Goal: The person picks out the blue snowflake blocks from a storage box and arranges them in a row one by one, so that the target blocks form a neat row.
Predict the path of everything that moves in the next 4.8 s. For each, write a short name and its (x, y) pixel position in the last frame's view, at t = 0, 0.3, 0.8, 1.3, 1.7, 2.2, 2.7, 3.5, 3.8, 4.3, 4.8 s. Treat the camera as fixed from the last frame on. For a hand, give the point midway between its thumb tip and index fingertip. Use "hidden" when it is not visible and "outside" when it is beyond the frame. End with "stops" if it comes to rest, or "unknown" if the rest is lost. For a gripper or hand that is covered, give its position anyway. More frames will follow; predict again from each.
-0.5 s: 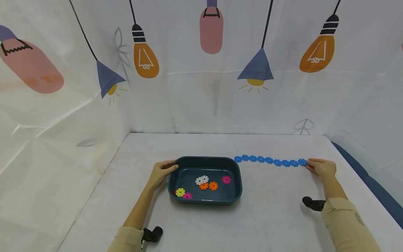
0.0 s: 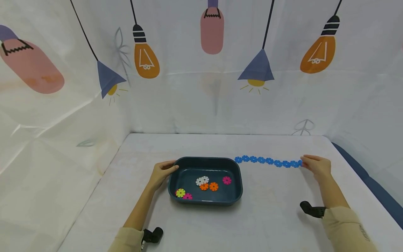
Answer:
blue snowflake block: hidden hidden hidden hidden hidden (179, 176) (180, 172) (181, 165) (185, 164) (190, 163) (243, 152)
pink snowflake block: (188, 197) (188, 197) (188, 197) (188, 197) (176, 189) (180, 172) (181, 169) hidden hidden (190, 167) (190, 167)
yellow snowflake block: (181, 193) (181, 193) (181, 193) (181, 193) (181, 182) hidden hidden hidden hidden (187, 174) (187, 174)

